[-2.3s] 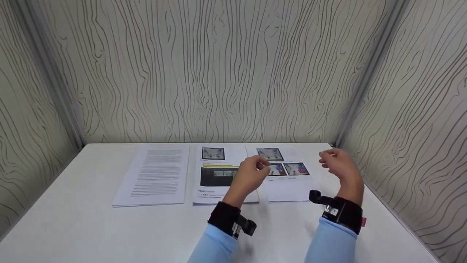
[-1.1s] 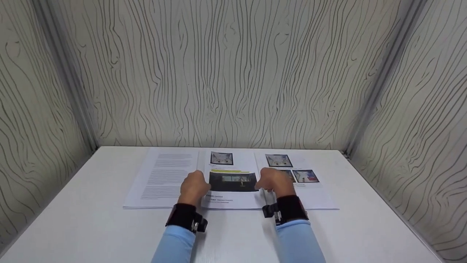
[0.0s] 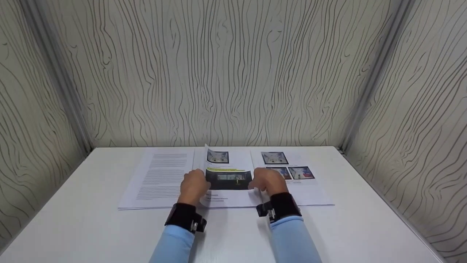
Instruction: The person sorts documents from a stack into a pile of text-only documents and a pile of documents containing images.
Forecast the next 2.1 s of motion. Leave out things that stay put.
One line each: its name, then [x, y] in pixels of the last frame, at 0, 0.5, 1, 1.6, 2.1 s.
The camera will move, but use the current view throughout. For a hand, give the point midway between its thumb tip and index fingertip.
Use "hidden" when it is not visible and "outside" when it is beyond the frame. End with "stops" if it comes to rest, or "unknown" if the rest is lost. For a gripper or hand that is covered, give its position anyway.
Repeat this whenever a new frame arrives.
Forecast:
sheet with small photo, yellow highlight and dark photo: [228, 177] [229, 176] [230, 173] [231, 164] [239, 152]
left hand: [212, 189] [215, 185] [212, 181] [208, 179] [218, 169]
right hand: [259, 194] [254, 185] [260, 185] [263, 180] [274, 172]

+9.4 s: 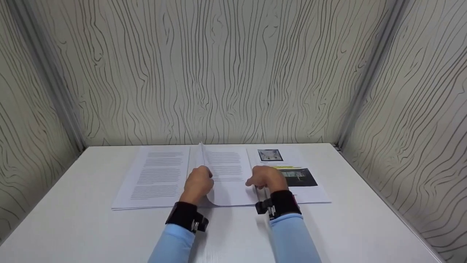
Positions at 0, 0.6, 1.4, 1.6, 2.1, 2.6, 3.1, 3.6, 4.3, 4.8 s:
text-only sheet: [227, 175] [228, 174] [226, 173] [226, 169] [224, 159] [220, 152] [196, 154] [148, 158] [149, 174] [149, 175]
left hand: [216, 187] [220, 180] [206, 181] [206, 178] [207, 172] [200, 167] [174, 165] [130, 170] [131, 185] [129, 190]
right hand: [256, 191] [257, 191] [257, 191] [260, 188] [260, 176] [253, 169] [232, 169] [191, 172] [188, 188] [192, 187]

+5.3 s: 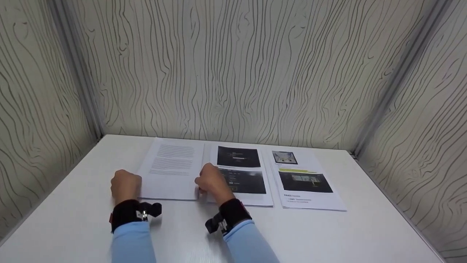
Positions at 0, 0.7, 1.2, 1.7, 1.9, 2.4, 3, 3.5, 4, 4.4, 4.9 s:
sheet with two dark screenshots: [240, 172] [240, 172] [240, 172] [240, 172] [240, 172] [240, 172] [251, 179] [249, 177] [249, 177] [251, 177] [254, 176]
left hand: [138, 188] [140, 186] [143, 163] [180, 147] [195, 158] [215, 181] [217, 186] [220, 188] [221, 181] [224, 180] [219, 181]
right hand: [207, 186] [207, 184] [215, 174] [262, 164] [277, 178] [272, 188] [269, 187] stops

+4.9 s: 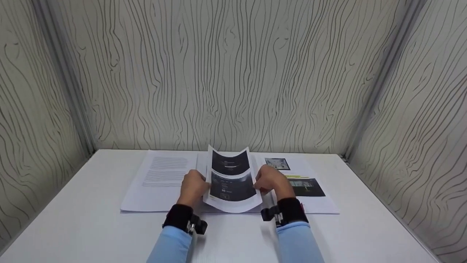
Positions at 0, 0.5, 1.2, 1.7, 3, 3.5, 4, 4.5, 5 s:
sheet with two dark screenshots: [232, 179] [233, 173] [237, 166] [274, 158] [296, 176] [295, 179] [295, 179] [294, 179] [301, 179]
left hand: [212, 191] [212, 186] [218, 182] [256, 182] [284, 205] [284, 203] [283, 204] [283, 202] [281, 187]
right hand: [262, 193] [264, 187] [269, 182] [308, 176] [334, 190] [333, 193] unknown

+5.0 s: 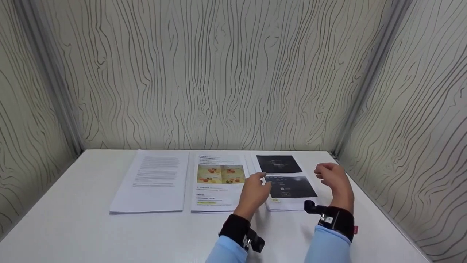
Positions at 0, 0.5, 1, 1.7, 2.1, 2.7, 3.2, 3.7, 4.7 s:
sheet with yellow and red picture: [221, 180] [221, 180] [221, 180] [221, 180] [225, 180] [225, 180] [226, 179] [226, 178] [228, 159]
left hand: [272, 185] [260, 168] [210, 167] [203, 192] [204, 193] [205, 190] [210, 183] [207, 184] [207, 173]
right hand: [323, 173] [301, 160] [264, 165] [256, 194] [255, 196] [254, 193] [253, 188] [252, 190] [261, 179]

